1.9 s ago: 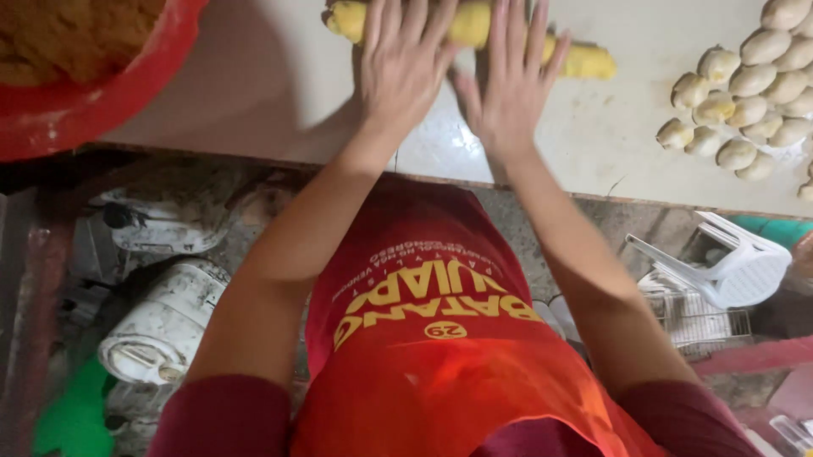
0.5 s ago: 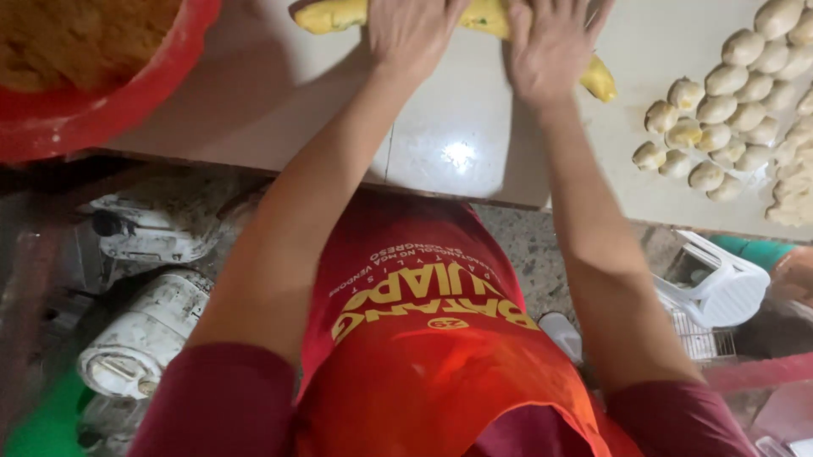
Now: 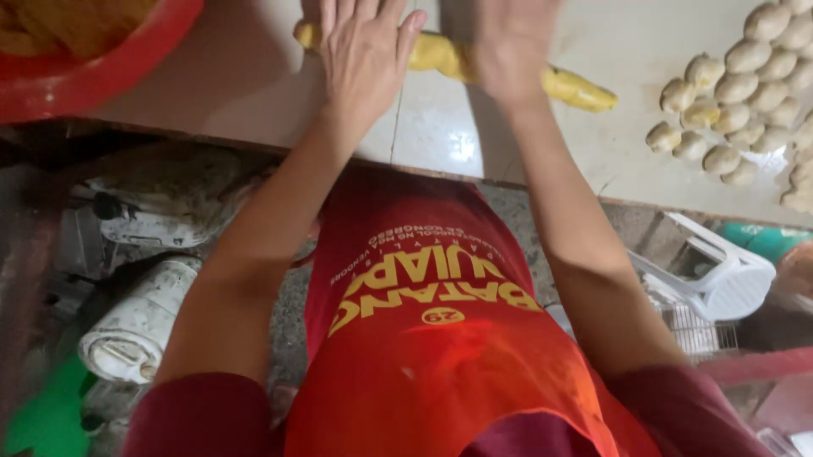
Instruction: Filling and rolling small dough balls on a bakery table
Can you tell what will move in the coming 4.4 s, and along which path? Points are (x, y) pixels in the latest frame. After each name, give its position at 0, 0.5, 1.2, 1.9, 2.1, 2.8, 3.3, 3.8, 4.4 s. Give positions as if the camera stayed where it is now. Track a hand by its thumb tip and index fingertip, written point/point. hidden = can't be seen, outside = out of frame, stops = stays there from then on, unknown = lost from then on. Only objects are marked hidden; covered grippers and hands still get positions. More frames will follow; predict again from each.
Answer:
long yellow filling log: (451, 57) outside (467, 3) stops
small white dough piece: hidden hidden hidden hidden hidden hidden hidden outside (649, 111)
left hand: (420, 20)/outside outside (562, 66)/(539, 19) (563, 82)/(558, 55) (573, 80)/(584, 49) (539, 87)/(550, 51) (487, 77)/(493, 43) (584, 79)/(598, 39) (524, 128)/(534, 102)

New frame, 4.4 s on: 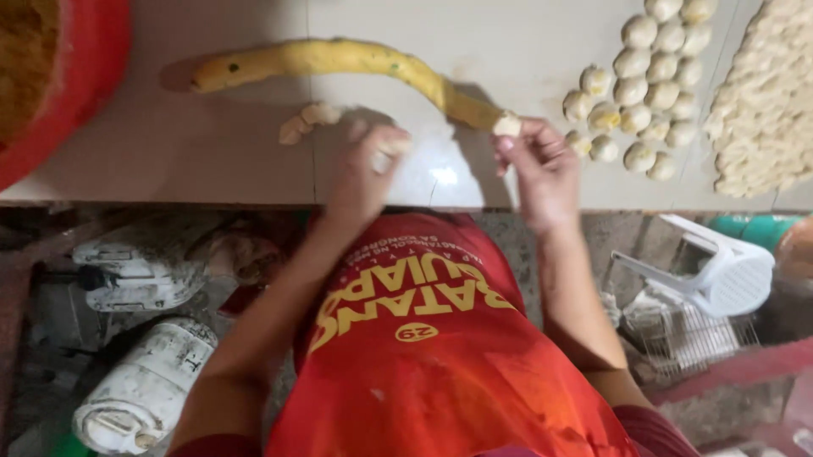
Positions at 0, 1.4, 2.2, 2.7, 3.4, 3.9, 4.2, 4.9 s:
long yellow filling log: (356, 57) hidden (485, 137) (492, 143) stops
small white dough piece: (507, 126) (458, 178) (473, 178) (470, 175) (470, 175) (467, 169) (468, 183) (473, 196)
yellow filling ball: hidden hidden hidden (576, 164) (558, 159) (528, 172) (464, 192) (463, 196)
left hand: (407, 156)/(408, 132) (461, 219)/(440, 161) (494, 191)/(470, 143) (569, 106)/(566, 76) (515, 150)/(528, 122) (495, 228)/(487, 177) (461, 208)/(457, 176) (473, 199)/(475, 190)

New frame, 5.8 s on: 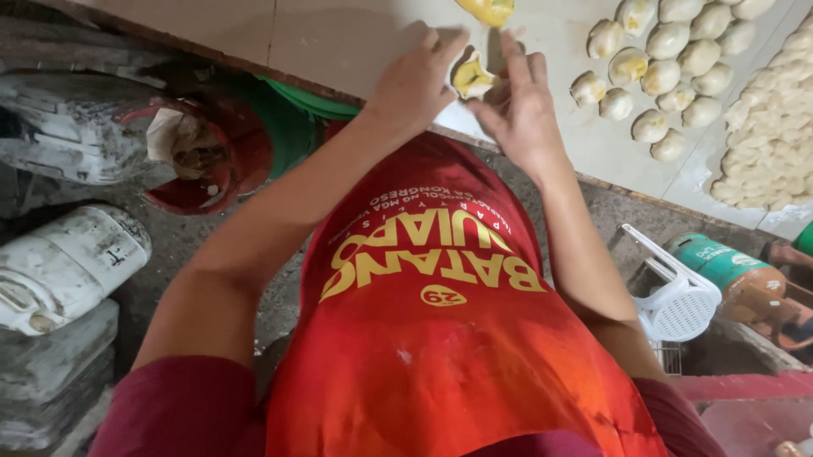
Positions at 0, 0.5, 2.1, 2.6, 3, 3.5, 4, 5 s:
long yellow filling log: (485, 10) (485, 10) (485, 10) (472, 5) (459, 1) outside outside (479, 1)
small white dough piece: (471, 77) (482, 82) (605, 136) stops
yellow filling ball: hidden hidden hidden hidden hidden hidden outside (516, 96)
left hand: (459, 82)/(468, 37) (467, 87)/(470, 61) unknown
right hand: (467, 98)/(501, 37) (485, 98)/(513, 67) (608, 138)/(659, 133) unknown

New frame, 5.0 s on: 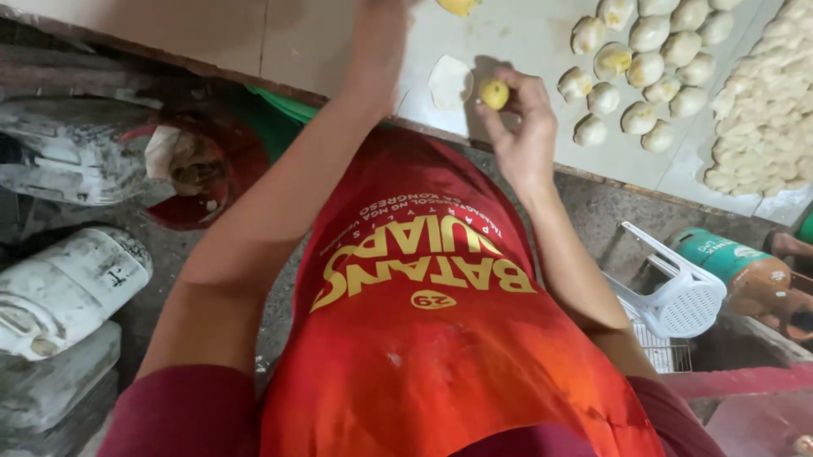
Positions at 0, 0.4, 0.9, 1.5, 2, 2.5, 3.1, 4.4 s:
small white dough piece: (450, 83) (450, 83) (448, 99) (468, 89) (476, 86) (514, 49) (647, 147) (631, 160)
yellow filling ball: (494, 94) (441, 83) (439, 94) (462, 99) (472, 87) hidden hidden hidden
left hand: (411, 5)/(393, 17) (439, 94)/(439, 77) (456, 110)/(452, 89) (468, 82)/(459, 84) (470, 88)/(468, 79) (498, 61)/(510, 38) (421, 47)/(428, 28) (400, 44)/(408, 30)
right hand: (479, 109)/(492, 77) (461, 78)/(463, 69) (453, 133)/(459, 90) (471, 94)/(474, 75) (477, 92)/(486, 86) (503, 67)/(533, 21) (627, 138)/(682, 124) (461, 49)/(441, 3)

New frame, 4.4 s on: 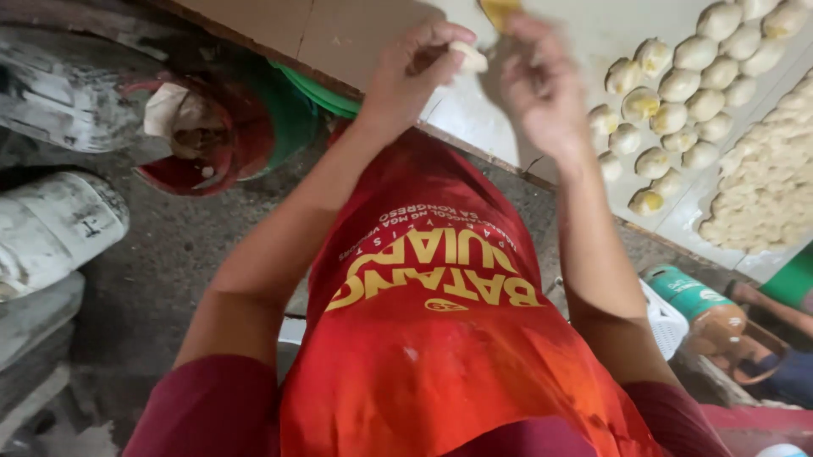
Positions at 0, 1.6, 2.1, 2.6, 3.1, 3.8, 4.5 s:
small white dough piece: (467, 57) (443, 74) (456, 73) (456, 73) (456, 73) (456, 73) (456, 61)
yellow filling ball: hidden hidden hidden (544, 25) (535, 91) (455, 67) (457, 72)
left hand: (459, 54)/(471, 42) (458, 129)/(450, 57) (482, 124)/(463, 54) outside outside (432, 35)/(443, 9) (453, 85)/(465, 25)
right hand: (518, 71)/(511, 24) outside (499, 7)/(502, 20) (531, 21)/(540, 3) (634, 96)/(581, 11) (464, 89)/(486, 48) (483, 65)/(481, 65)

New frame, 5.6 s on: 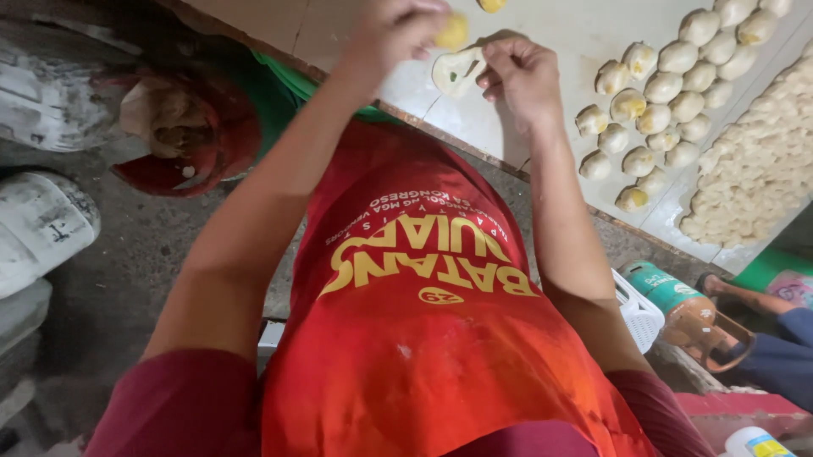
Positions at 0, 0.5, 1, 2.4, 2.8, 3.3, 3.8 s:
small white dough piece: (457, 71) (445, 75) hidden (495, 104) (474, 99) (476, 77) (490, 73)
yellow filling ball: (451, 30) (405, 45) (387, 41) (494, 100) (474, 98) (474, 77) (486, 74)
left hand: (443, 26)/(448, 13) (400, 48)/(404, 23) (391, 56)/(385, 32) (492, 99)/(491, 97) (462, 100)/(462, 99) (449, 94)/(467, 45) (473, 76)/(473, 62)
right hand: (486, 50)/(479, 56) (477, 85)/(478, 52) unknown

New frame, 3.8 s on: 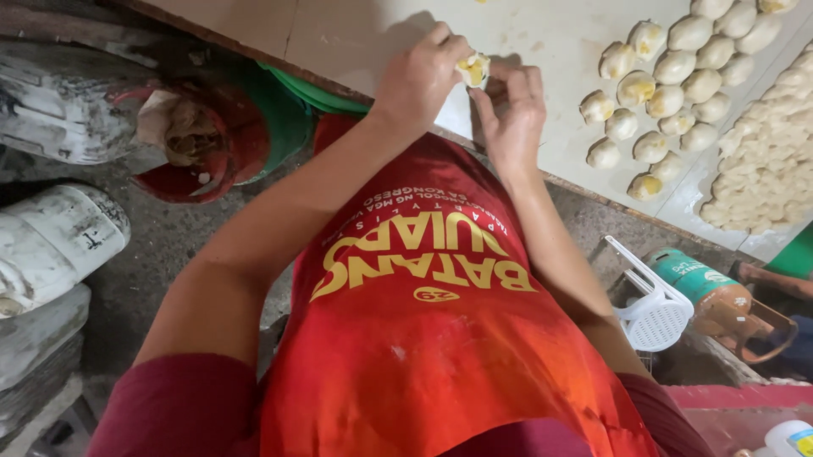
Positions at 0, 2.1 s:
small white dough piece: (474, 70) (572, 174)
right hand: (476, 87)/(491, 66) outside

